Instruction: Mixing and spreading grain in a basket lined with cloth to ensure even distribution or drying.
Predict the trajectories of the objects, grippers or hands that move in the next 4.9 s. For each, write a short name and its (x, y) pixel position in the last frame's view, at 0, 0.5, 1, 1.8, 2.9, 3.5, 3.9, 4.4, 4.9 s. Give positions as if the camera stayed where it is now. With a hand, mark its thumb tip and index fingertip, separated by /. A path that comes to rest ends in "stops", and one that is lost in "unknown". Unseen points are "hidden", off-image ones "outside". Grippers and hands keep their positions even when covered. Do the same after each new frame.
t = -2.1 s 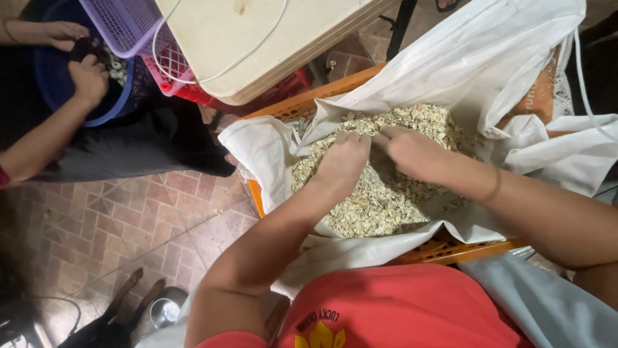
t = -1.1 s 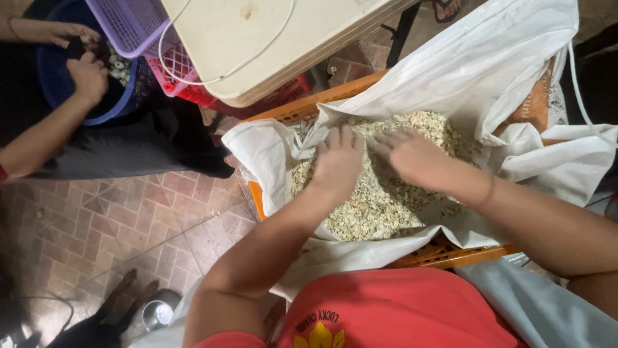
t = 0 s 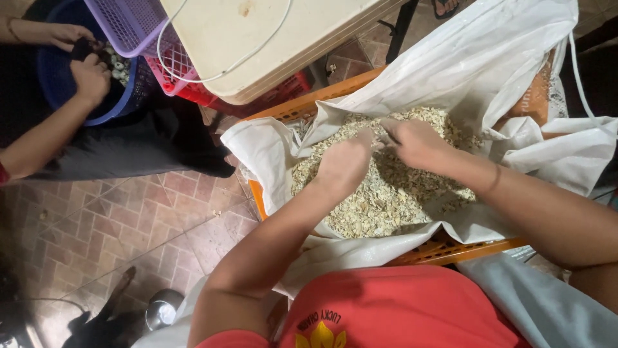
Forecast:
left hand: (369, 154)/(367, 155) (348, 152)/(358, 145) (364, 183)/(362, 180) (360, 175)/(358, 173) (358, 149)/(353, 151) (356, 183)/(365, 144) (367, 162)/(365, 140) (357, 167)/(363, 163) (356, 179)/(353, 184)
right hand: (384, 146)/(389, 143) (404, 137)/(385, 127) (401, 159)/(379, 148) (384, 169)/(380, 160) (382, 150)/(398, 153) (389, 159)/(369, 136) (394, 154)/(372, 133) (401, 157)/(383, 149) (394, 159)/(378, 146)

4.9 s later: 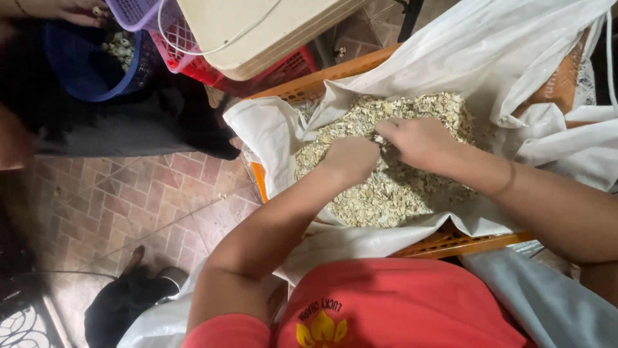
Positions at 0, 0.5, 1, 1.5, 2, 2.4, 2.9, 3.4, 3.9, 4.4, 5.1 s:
left hand: (363, 166)/(360, 171) (368, 156)/(366, 143) (352, 185)/(352, 188) (357, 179)/(358, 166) (357, 148)/(359, 151) (363, 158)/(357, 143) (363, 156)/(377, 125) (370, 138)/(369, 135) (372, 150)/(363, 138) (367, 148)/(361, 136) (363, 157)/(361, 144)
right hand: (403, 146)/(387, 132) (405, 146)/(393, 129) (386, 178)/(383, 175) (388, 184)/(384, 176) (391, 150)/(385, 150) (395, 133)/(391, 124) (399, 157)/(376, 138) (412, 133)/(400, 110) (399, 122)/(405, 117) (405, 126)/(401, 117) (408, 130)/(397, 127)

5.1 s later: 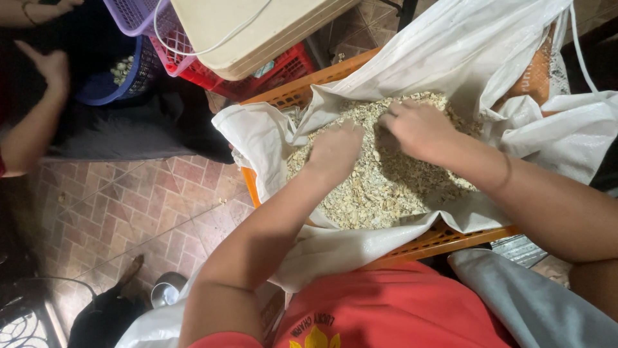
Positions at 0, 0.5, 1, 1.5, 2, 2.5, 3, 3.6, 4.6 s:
left hand: (355, 155)/(352, 143) (348, 156)/(357, 147) (324, 141)/(344, 123) (323, 143)/(346, 107) (332, 160)/(346, 116) (353, 167)/(352, 128) (346, 151)/(347, 146) (371, 200)/(372, 121) (342, 144)/(349, 134)
right hand: (397, 128)/(386, 126) (406, 130)/(392, 120) (433, 112)/(411, 109) (423, 109)/(416, 112) (431, 129)/(422, 130) (400, 157)/(383, 125) (407, 150)/(402, 136) (426, 181)/(378, 136) (411, 136)/(392, 115)

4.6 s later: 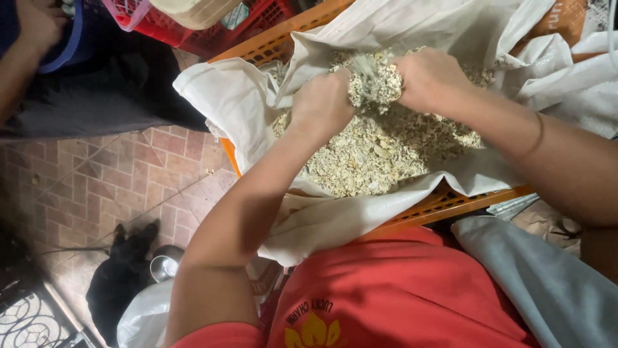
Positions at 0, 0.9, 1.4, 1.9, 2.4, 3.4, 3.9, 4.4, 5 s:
left hand: (334, 106)/(341, 93) (352, 123)/(354, 65) (344, 101)/(345, 74) (341, 95)/(343, 76) (361, 90)/(348, 89) (343, 95)/(357, 72) (353, 102)/(348, 95) (352, 113)/(356, 104) (372, 99)/(347, 97)
right hand: (412, 92)/(390, 68) (400, 106)/(380, 75) (378, 99)/(367, 72) (400, 71)/(377, 78) (401, 88)/(369, 76) (397, 86)/(373, 71) (402, 101)/(385, 89) (393, 97)/(376, 96) (375, 88)/(389, 94)

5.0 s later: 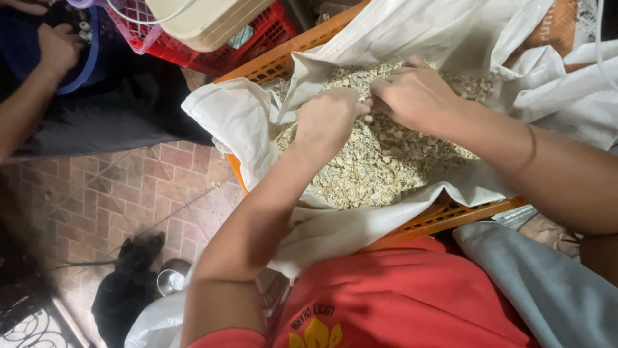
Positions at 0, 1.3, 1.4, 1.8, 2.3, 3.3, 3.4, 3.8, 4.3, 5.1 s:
left hand: (372, 111)/(347, 111) (352, 132)/(349, 117) (353, 129)/(347, 111) (343, 125)/(346, 114) (348, 113)/(344, 112) (359, 145)/(354, 90) (360, 174)/(360, 103) (350, 124)/(355, 91) (345, 114)/(351, 109) (345, 116)/(339, 96)
right hand: (375, 100)/(388, 107) (380, 106)/(374, 100) (374, 114)/(373, 100) (375, 123)/(372, 106) (376, 103)/(373, 97) (379, 174)/(351, 116) (388, 153)/(363, 115) (383, 119)/(370, 102) (398, 109)/(378, 92) (382, 94)/(374, 81)

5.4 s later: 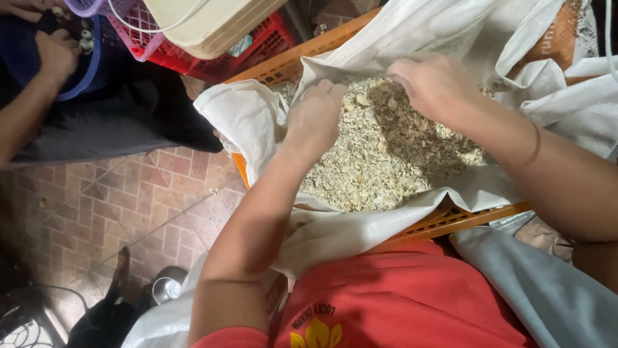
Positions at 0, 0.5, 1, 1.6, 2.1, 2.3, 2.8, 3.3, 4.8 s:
pile of pale grain flakes: (381, 146) (382, 145) (381, 147) (382, 147) (380, 153) (381, 152) (378, 154) (373, 162) (378, 155)
white sack cloth liner: (425, 96) (425, 96) (425, 96) (432, 103) (420, 127) (421, 127) (416, 120) stops
left hand: (313, 118)/(338, 101) (328, 121)/(354, 83) (312, 112)/(340, 81) (336, 81)/(334, 84) (340, 74)/(337, 85) (340, 80)/(332, 95) (344, 81)/(333, 96) (324, 73)/(353, 101) (327, 105)/(331, 112)
right hand: (407, 79)/(393, 87) (403, 104)/(375, 94) (420, 84)/(387, 79) (360, 82)/(356, 85) (326, 127)/(332, 95) (331, 135)/(333, 114) (352, 133)/(332, 121) (347, 131)/(337, 111) (372, 114)/(332, 111)

